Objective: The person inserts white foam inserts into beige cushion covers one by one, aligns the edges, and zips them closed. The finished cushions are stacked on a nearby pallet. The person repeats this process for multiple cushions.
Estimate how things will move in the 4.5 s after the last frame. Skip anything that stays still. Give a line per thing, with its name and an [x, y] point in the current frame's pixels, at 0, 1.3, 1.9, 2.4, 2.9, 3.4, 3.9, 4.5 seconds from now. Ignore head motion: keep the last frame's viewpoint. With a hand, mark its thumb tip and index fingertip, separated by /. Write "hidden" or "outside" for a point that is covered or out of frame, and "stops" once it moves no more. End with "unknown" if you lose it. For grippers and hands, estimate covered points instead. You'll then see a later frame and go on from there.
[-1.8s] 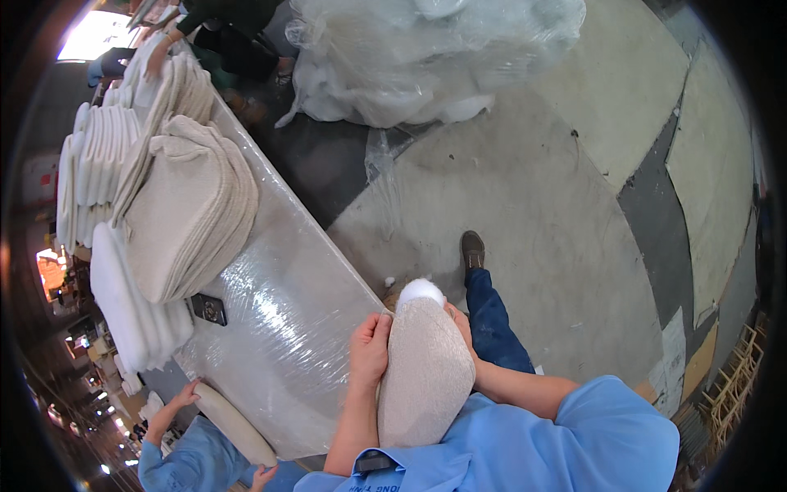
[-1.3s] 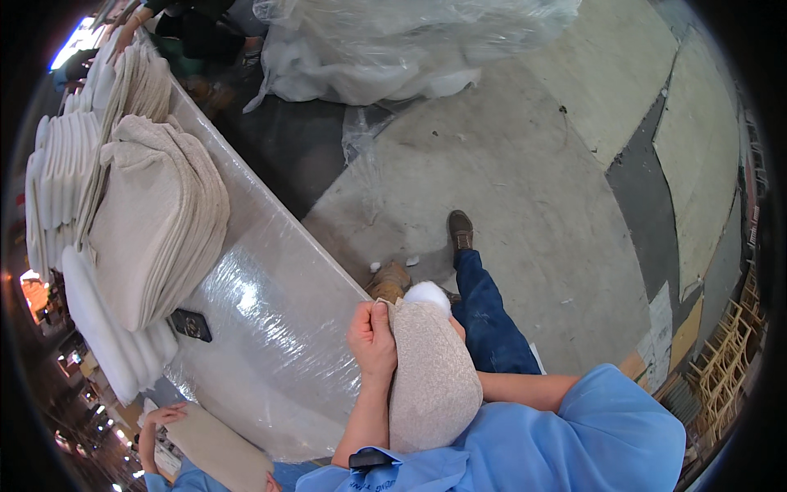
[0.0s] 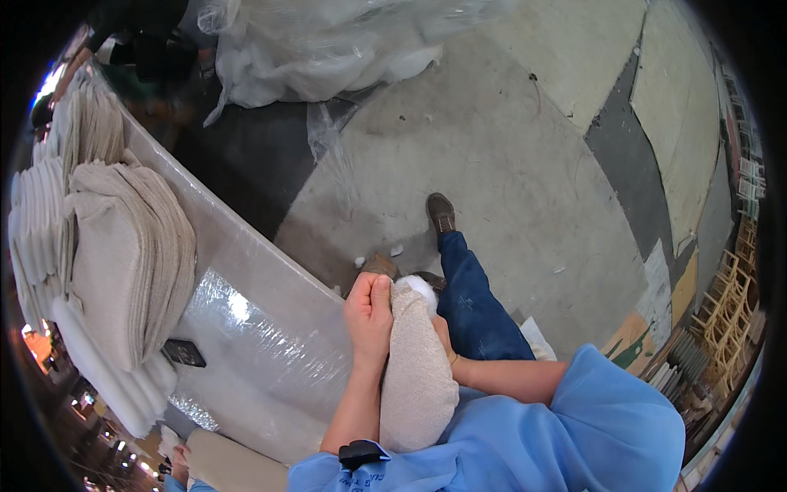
beige cushion cover with white foam insert: [416, 369] [422, 373] [425, 361] [457, 361] [455, 358] [447, 356] [437, 357] [413, 350]
left hand: [383, 276]/[388, 290] [381, 302]/[380, 304] [388, 274]/[387, 287] [434, 277]/[426, 293] [423, 269]/[414, 293] [414, 266]/[413, 288] [404, 262]/[403, 283] [370, 328]/[363, 334]
right hand: [415, 314]/[405, 319] [390, 294]/[401, 289] [395, 276]/[404, 278] [439, 266]/[445, 269] [433, 284]/[432, 283] [421, 276]/[419, 286] [408, 282]/[413, 293] [440, 280]/[420, 287]

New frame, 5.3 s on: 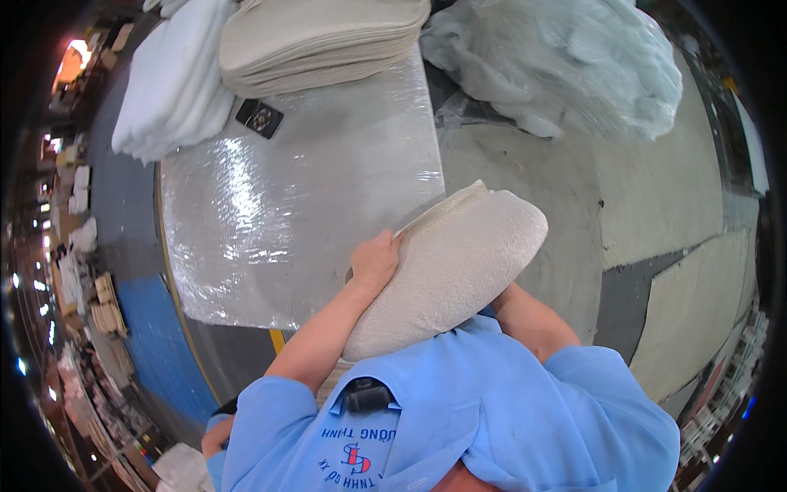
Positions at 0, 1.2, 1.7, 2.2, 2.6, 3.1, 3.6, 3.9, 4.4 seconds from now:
beige cushion cover with white foam insert: [445, 271] [439, 280] [439, 270] [444, 290] [445, 284] [439, 276] [435, 274] [436, 282] [428, 274]
left hand: [401, 237]/[388, 244] [366, 306]/[366, 307] [347, 287]/[361, 300] [377, 311]/[366, 304] [385, 271]/[354, 248] [412, 220]/[405, 228] [356, 309]/[338, 290] [366, 314]/[367, 311] [340, 272]/[351, 275]
right hand: [486, 218]/[460, 220] [496, 215]/[512, 222] [479, 194]/[486, 205] [499, 241]/[514, 227] [457, 215]/[461, 205] [444, 197]/[447, 195] [513, 226]/[528, 203] [498, 243]/[512, 236] [485, 203]/[497, 214]

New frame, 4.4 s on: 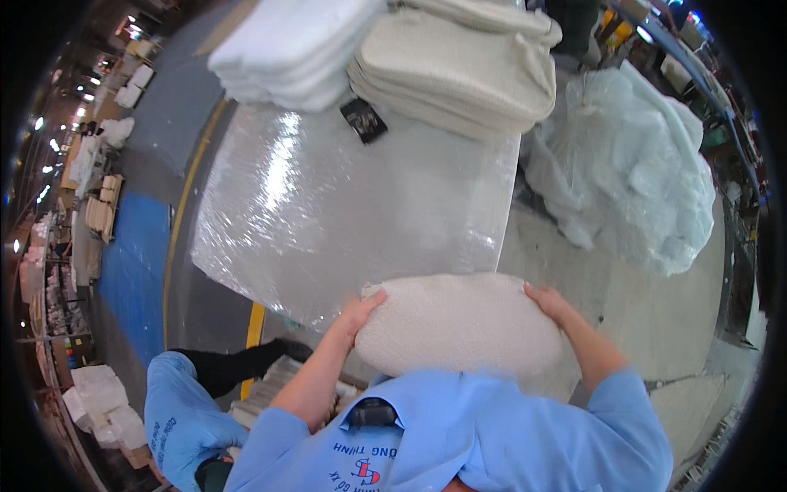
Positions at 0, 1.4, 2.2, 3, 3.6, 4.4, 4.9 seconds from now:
beige cushion cover with white foam insert: [455, 325] [442, 270] [433, 265] [417, 243] [408, 241] [411, 229] [425, 233]
left hand: [386, 291]/[387, 298] [405, 177]/[423, 173] [391, 176]/[404, 175] [380, 166]/[383, 165] [383, 177]/[377, 176] [406, 125]/[432, 140] [391, 126]/[411, 116]
right hand: [524, 284]/[525, 297] [425, 138]/[425, 154] [403, 157]/[398, 162] [405, 154]/[401, 157] [398, 172]/[389, 160] [389, 181]/[393, 182] [435, 89]/[414, 103]

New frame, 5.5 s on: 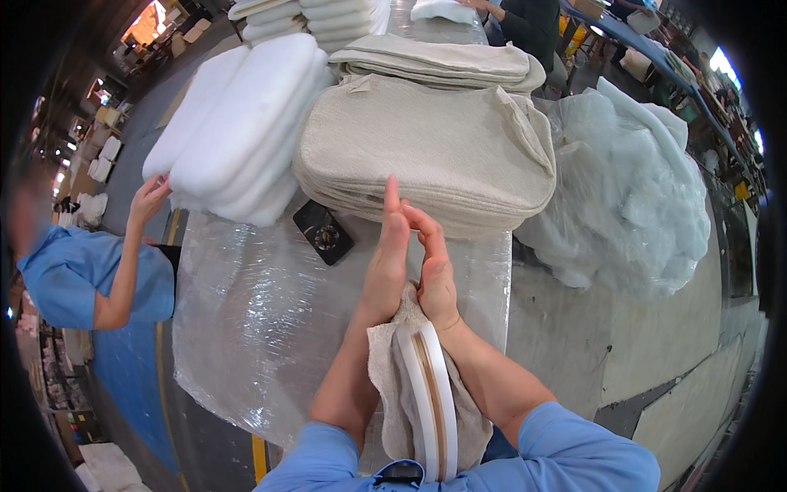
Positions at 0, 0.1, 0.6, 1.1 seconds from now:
beige cushion cover with white foam insert: [425, 387] [430, 390] [444, 394] [443, 390]
left hand: [390, 215]/[391, 189] [402, 209]/[395, 187] [422, 326]/[408, 283] [409, 313]/[414, 306]
right hand: [441, 258]/[405, 212] [442, 271]/[409, 222] [425, 305]/[418, 279] [429, 307]/[427, 310]

